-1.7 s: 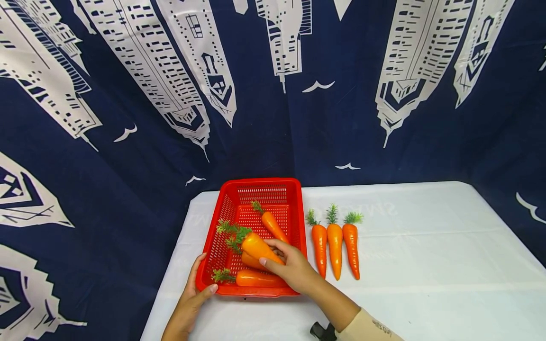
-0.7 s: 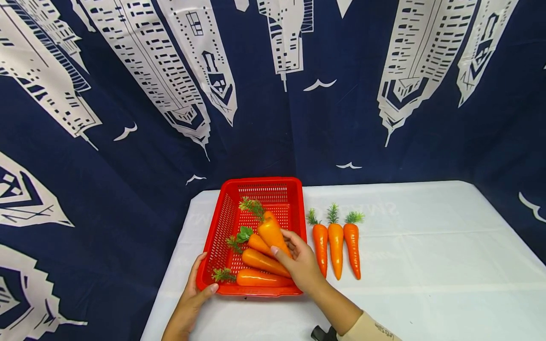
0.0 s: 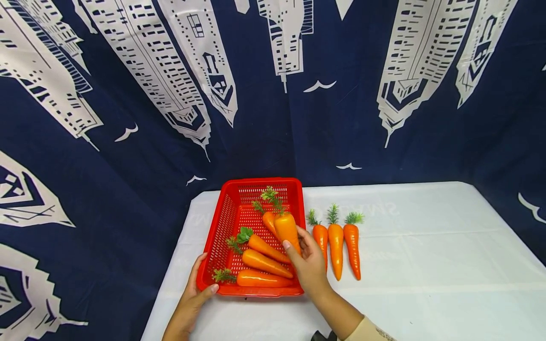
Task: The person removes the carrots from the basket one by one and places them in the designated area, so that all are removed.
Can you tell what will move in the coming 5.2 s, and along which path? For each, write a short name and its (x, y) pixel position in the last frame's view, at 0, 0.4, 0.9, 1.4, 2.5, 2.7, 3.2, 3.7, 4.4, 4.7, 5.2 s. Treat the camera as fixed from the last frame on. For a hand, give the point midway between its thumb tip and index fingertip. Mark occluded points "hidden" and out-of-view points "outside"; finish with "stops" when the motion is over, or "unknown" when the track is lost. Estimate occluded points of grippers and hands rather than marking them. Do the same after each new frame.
light orange toy carrot: (288, 233) (297, 232) (307, 232) (316, 234) (340, 237) (347, 239) (360, 241) (368, 244) stops
right hand: (292, 234) (301, 232) (311, 232) (320, 233) (345, 236) (350, 238) (364, 239) (373, 240) stops

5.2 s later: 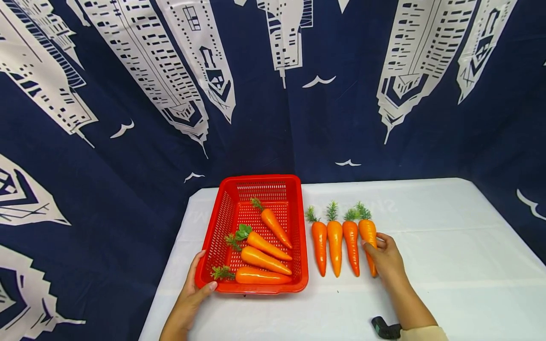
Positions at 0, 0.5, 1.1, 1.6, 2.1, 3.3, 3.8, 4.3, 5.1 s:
right hand: (376, 237) (375, 238) (376, 239) (378, 241) (378, 241) (380, 239) (373, 235) (359, 235) (344, 240)

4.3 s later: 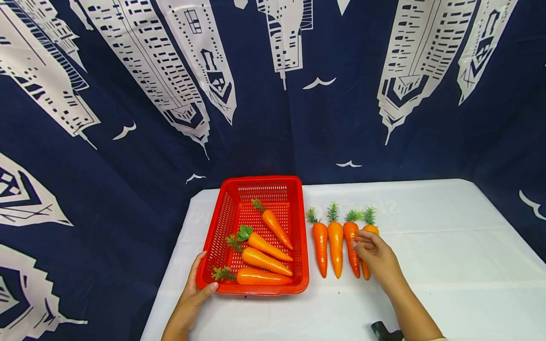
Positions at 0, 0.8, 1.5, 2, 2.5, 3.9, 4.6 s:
right hand: (360, 236) (345, 241) (330, 246) (321, 249) (311, 251) (274, 269) (262, 273)

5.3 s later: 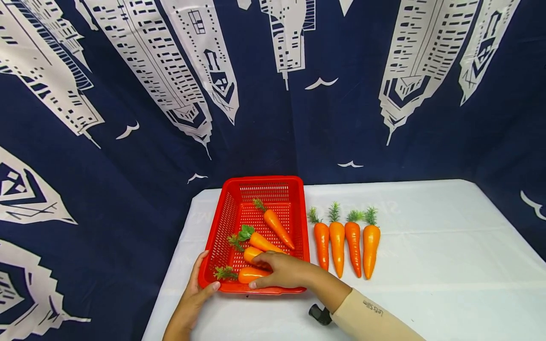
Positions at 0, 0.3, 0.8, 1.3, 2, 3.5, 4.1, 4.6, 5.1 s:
dark orange toy carrot: (259, 275) (259, 275) (259, 275) (259, 275) (257, 276) (251, 275) (251, 274) (251, 268) (251, 262)

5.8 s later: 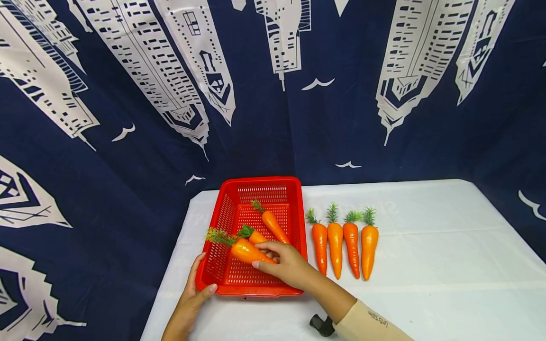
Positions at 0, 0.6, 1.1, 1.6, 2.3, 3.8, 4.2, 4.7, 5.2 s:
dark orange toy carrot: (253, 255) (257, 247) (263, 239) (272, 232) (284, 228) (311, 234) (321, 235) (331, 237) (341, 237)
right hand: (258, 257) (263, 249) (269, 241) (277, 235) (291, 231) (319, 238) (329, 238) (339, 239) (349, 239)

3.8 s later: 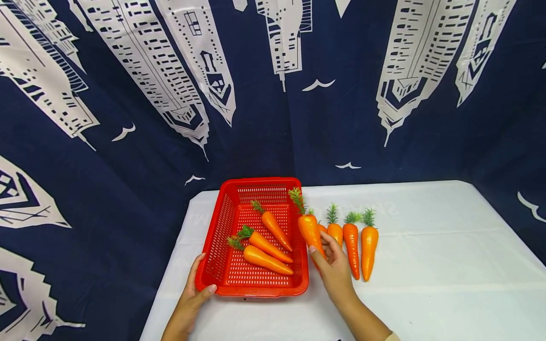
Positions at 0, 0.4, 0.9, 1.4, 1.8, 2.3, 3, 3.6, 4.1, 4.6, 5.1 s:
dark orange toy carrot: (311, 235) (321, 236) (331, 238) (341, 238) (350, 239) (358, 240) (370, 242) (379, 247) stops
right hand: (319, 239) (329, 239) (339, 240) (349, 240) (356, 241) (365, 241) (376, 240) (387, 242) (388, 246) stops

